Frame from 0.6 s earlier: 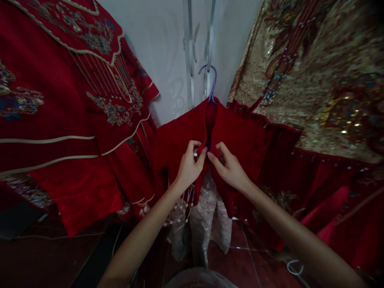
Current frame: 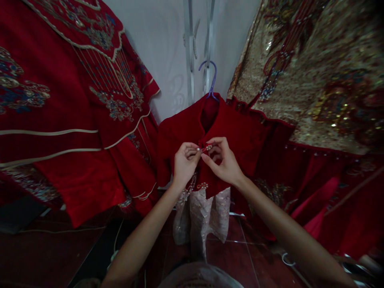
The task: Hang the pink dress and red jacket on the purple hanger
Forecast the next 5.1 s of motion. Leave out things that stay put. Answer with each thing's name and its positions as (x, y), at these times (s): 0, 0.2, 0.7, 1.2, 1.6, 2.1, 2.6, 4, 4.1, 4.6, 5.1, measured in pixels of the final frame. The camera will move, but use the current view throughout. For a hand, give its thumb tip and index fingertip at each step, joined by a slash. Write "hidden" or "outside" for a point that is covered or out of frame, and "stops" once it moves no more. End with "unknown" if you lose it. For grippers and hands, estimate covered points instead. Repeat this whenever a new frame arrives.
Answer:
left hand: (202, 151)/(197, 148) (202, 151)/(199, 149) (202, 154)/(203, 151) (202, 153)/(204, 152) (205, 148)/(207, 148) (198, 154)/(201, 149) (187, 165)/(190, 161) (186, 160)/(180, 154) (187, 159)/(181, 155) (185, 159)/(182, 158) (185, 157)/(185, 160)
right hand: (204, 156)/(209, 145) (208, 151)/(207, 145) (206, 149)/(203, 147) (207, 150)/(204, 143) (204, 156)/(209, 139) (219, 165)/(220, 160) (209, 175)/(211, 166) (202, 171)/(202, 167) (201, 170)/(201, 165) (197, 165)/(197, 162) (192, 158)/(190, 154)

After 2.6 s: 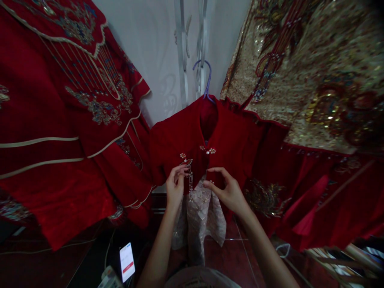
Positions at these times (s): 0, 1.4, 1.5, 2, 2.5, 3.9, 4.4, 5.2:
left hand: (183, 171)/(185, 166) (182, 166)/(175, 159) (183, 165)/(177, 161) (180, 165)/(177, 164) (181, 163)/(181, 166) (184, 166)/(184, 162) (185, 164)/(185, 161) (177, 174)/(171, 165)
right hand: (207, 182)/(208, 171) (200, 177)/(199, 172) (198, 176)/(198, 171) (194, 171)/(194, 168) (188, 164)/(186, 159) (188, 162)/(185, 160) (189, 160)/(187, 156) (193, 186)/(199, 175)

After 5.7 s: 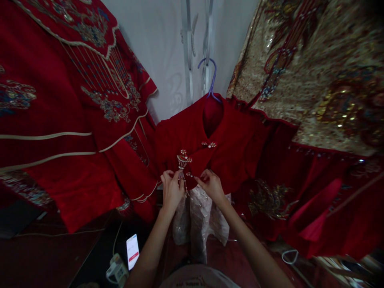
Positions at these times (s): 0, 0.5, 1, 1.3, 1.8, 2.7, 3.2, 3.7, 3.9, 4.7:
left hand: (181, 178)/(182, 170) (192, 177)/(191, 173) (194, 182)/(195, 179) (194, 183)/(194, 179) (194, 185)/(196, 181) (193, 186)/(193, 183) (191, 186)/(190, 185) (196, 186)/(193, 183) (191, 173)/(190, 170) (207, 152)/(209, 145)
right hand: (197, 177)/(201, 178) (203, 182)/(208, 179) (201, 180)/(202, 177) (198, 178)/(198, 176) (200, 178)/(199, 176) (197, 181)/(200, 179) (196, 185)/(199, 183) (199, 185)/(202, 183) (201, 190)/(203, 187) (213, 205)/(217, 201)

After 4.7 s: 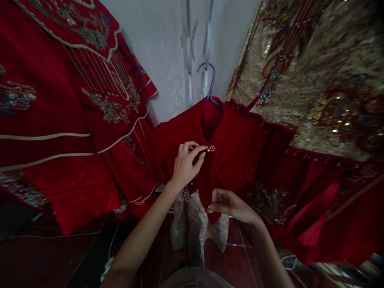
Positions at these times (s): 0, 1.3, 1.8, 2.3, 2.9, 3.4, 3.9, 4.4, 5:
pink brocade dress: (198, 226) (198, 226) (198, 226) (202, 189) (201, 186) (208, 184) (201, 190) (223, 216) (242, 215)
short red jacket: (208, 152) (207, 141) (203, 125) (147, 169) (148, 175) (173, 172) (154, 181) (169, 215) (195, 184)
left hand: (205, 155)/(207, 148) (184, 142)/(185, 127) (159, 114)/(159, 114) (142, 125)/(137, 125) (159, 137)/(163, 137) (165, 126)/(165, 123) (149, 144)/(146, 142) (184, 186)/(191, 189) (219, 147)/(224, 147)
right hand: (211, 208)/(214, 205) (200, 140)/(214, 131) (243, 112)/(246, 126) (243, 127)/(244, 129) (242, 127)/(244, 130) (249, 122)/(249, 126) (262, 146)/(261, 150) (263, 159)/(260, 159) (287, 145)/(284, 151)

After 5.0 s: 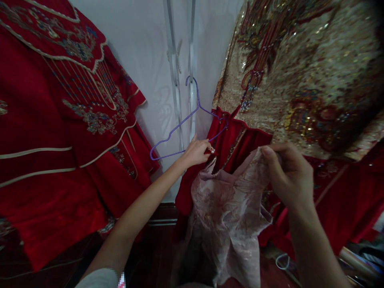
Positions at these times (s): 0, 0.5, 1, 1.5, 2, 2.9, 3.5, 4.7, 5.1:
pink brocade dress: (231, 220) (231, 221) (231, 219) (231, 216) (202, 211) (198, 206) (205, 201) (205, 203) (208, 204)
short red jacket: (187, 192) (181, 200) (186, 212) (187, 213) (131, 201) (137, 197) (149, 183) (168, 151) (174, 148)
purple hanger: (193, 128) (193, 128) (193, 128) (193, 128) (198, 127) (197, 127) (198, 127) (201, 129) (201, 129)
left hand: (208, 154)/(212, 153) (190, 166)/(196, 166) (197, 170)/(203, 170) (196, 165)/(200, 165) (134, 155)/(133, 151) (134, 154)/(133, 151) (161, 134)/(160, 134) (172, 121)/(170, 124) (173, 120)/(171, 125)
right hand: (264, 151)/(262, 155) (278, 139)/(278, 142) (262, 131)/(263, 136) (238, 126)/(236, 130) (239, 122)/(243, 126) (234, 125)/(241, 128) (235, 126)/(243, 130) (205, 138)/(208, 140) (193, 160)/(193, 157)

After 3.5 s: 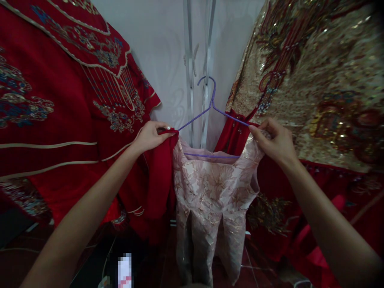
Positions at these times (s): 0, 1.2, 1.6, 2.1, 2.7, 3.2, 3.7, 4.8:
pink brocade dress: (215, 204) (215, 206) (218, 207) (215, 202) (208, 197) (202, 202) stops
short red jacket: (161, 180) (180, 151) (186, 148) (202, 146) (213, 143) (209, 142) (207, 144) (207, 161)
purple hanger: (212, 128) (215, 131) (215, 131) (214, 130) (211, 130) (207, 106) stops
left hand: (175, 134)/(174, 133) (186, 122)/(183, 125) (187, 121)/(184, 125) (187, 122)/(186, 129) (181, 117)/(181, 125) (173, 125)/(170, 121) (162, 136)/(165, 129) (214, 150)/(214, 136)
right hand: (251, 129)/(259, 134) (218, 140)/(220, 143) (204, 161)/(205, 158) (248, 162)/(252, 160) (267, 131)/(263, 134) (258, 142)/(268, 140) (249, 151)/(256, 150) (214, 155)/(218, 155)

